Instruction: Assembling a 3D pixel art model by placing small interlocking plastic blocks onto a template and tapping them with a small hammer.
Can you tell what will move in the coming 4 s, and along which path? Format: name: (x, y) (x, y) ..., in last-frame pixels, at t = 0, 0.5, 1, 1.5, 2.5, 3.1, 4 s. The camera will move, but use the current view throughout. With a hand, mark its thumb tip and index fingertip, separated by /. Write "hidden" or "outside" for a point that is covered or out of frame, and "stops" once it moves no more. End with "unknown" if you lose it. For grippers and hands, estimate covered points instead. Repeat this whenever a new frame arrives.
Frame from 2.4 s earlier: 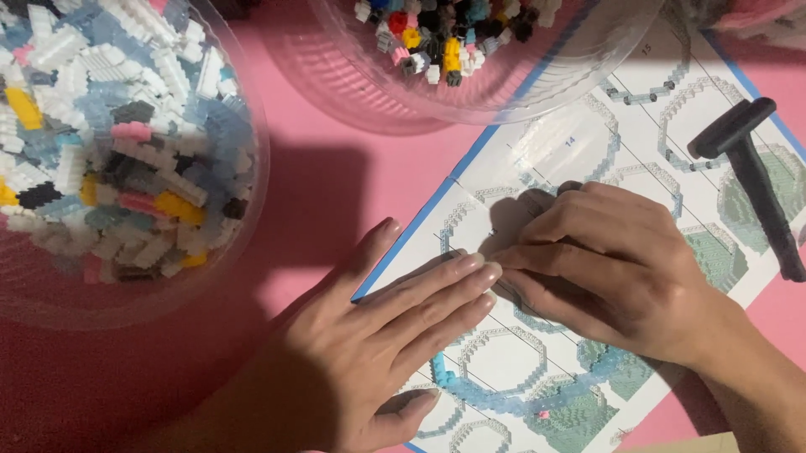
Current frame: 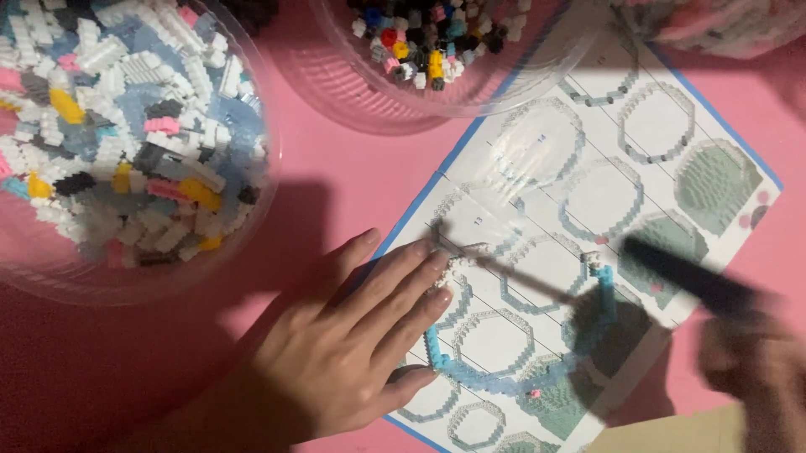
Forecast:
small black hammer: hidden (570, 287) (697, 191) (682, 165) stops
blue and white block ring assembly: (506, 384) (502, 389) (501, 390) (491, 376) (495, 363) (495, 371) (482, 404)
left hand: (444, 368)/(446, 290) (442, 380)/(445, 292) (437, 381)/(442, 293) (440, 370)/(442, 266) (437, 356)/(444, 265) (435, 390)/(454, 292) (427, 387)/(436, 288)

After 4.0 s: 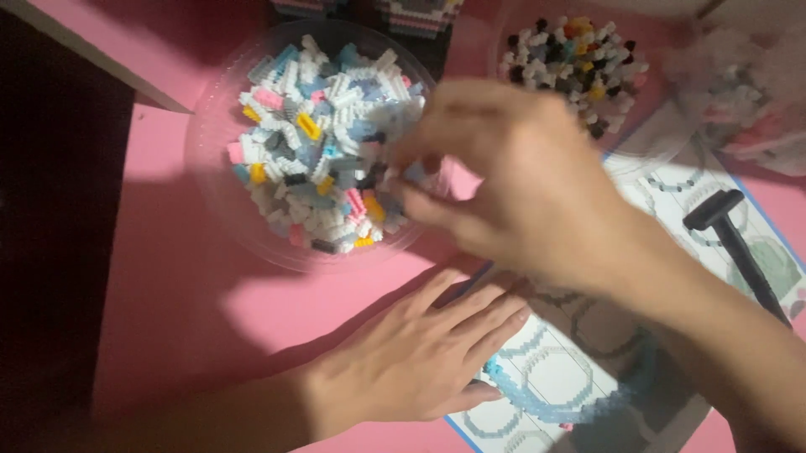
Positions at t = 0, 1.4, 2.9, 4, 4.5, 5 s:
blue and white block ring assembly: (554, 414) (577, 395) (563, 388) stops
small white block: hidden (579, 297) (579, 289) (566, 279) stops
left hand: (500, 394)/(523, 308) (530, 367)/(528, 270) (500, 366)/(530, 287) stops
right hand: (391, 179)/(400, 168) (600, 316)/(612, 300) (593, 301)/(591, 276) (589, 291)/(581, 271) stops

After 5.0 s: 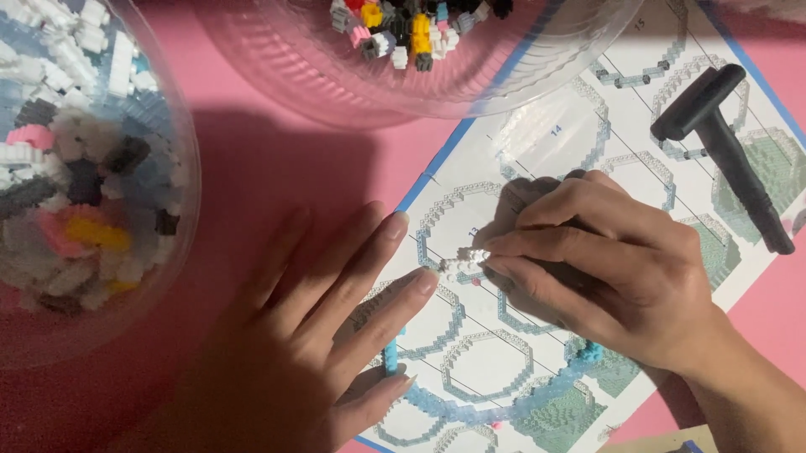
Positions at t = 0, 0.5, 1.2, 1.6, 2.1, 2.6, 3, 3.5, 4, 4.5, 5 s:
blue and white block ring assembly: (474, 413) (475, 414) (479, 419) (480, 414) (479, 413) (483, 415) (485, 417) (485, 416) (483, 416) (478, 431) (480, 436)
left hand: (408, 378)/(433, 280) (406, 380)/(433, 279) (460, 381)/(462, 258) (467, 328)/(471, 239) (461, 318)/(474, 249) (458, 312)/(476, 248) (459, 319)/(480, 249) (463, 318)/(479, 256) (451, 307)/(472, 258) (444, 313)/(472, 263) (450, 306)/(449, 255)
right hand: (507, 265)/(496, 242) (501, 268)/(494, 240) (499, 268)/(493, 237) (495, 264)/(497, 236) (493, 264)/(495, 237) (492, 260)/(502, 240) (495, 263)/(503, 237) (487, 260)/(496, 232) (494, 260)/(504, 235) (487, 263)/(499, 243) (486, 260)/(498, 241)

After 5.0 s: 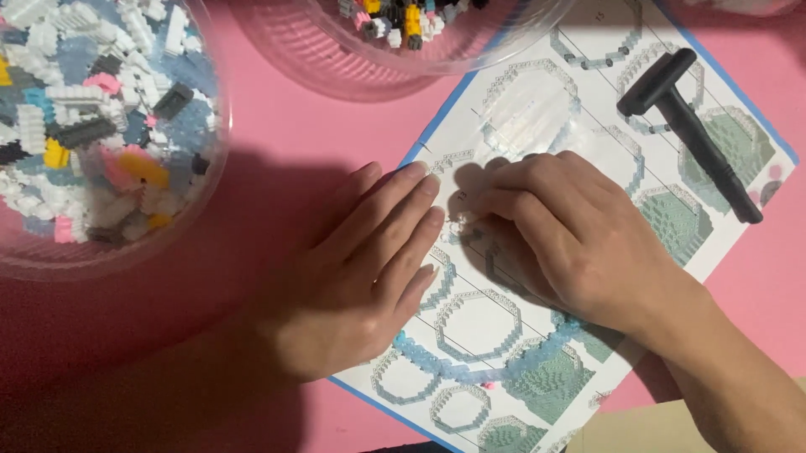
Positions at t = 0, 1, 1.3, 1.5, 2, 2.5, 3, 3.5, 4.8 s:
blue and white block ring assembly: (469, 374) (356, 385) (352, 380) (338, 375) (329, 374) (331, 380) (329, 374) (337, 369) (333, 357)
small white block: hidden (462, 245) (460, 244) (453, 243) (484, 248) (469, 259) (462, 248) (469, 251) (457, 248)
left hand: (442, 265)/(440, 212) (365, 223)/(439, 235) (410, 233)/(438, 223) (406, 237)/(422, 220) (387, 222)/(416, 224) (424, 236)/(415, 225) (426, 232)/(413, 221) (423, 225)/(417, 217) (415, 233)/(412, 216)
right hand: (473, 219)/(481, 199) (455, 277)/(472, 236) (464, 270)/(460, 228) (472, 259)/(458, 235) (505, 280)/(518, 232) (475, 286)/(466, 234) (480, 283)/(470, 219) (481, 265)/(462, 227) (466, 268)/(455, 232)

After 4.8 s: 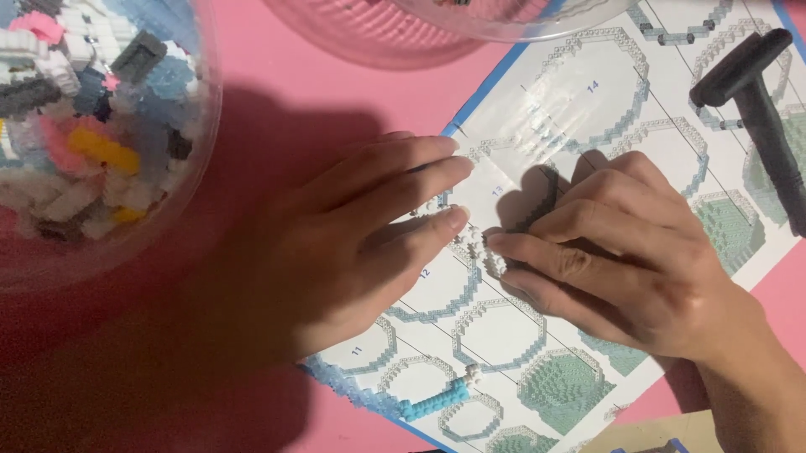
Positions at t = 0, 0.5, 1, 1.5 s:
right hand: (502, 276)/(495, 234) (490, 263)/(495, 243) (492, 255)/(501, 245) (514, 269)/(490, 232)

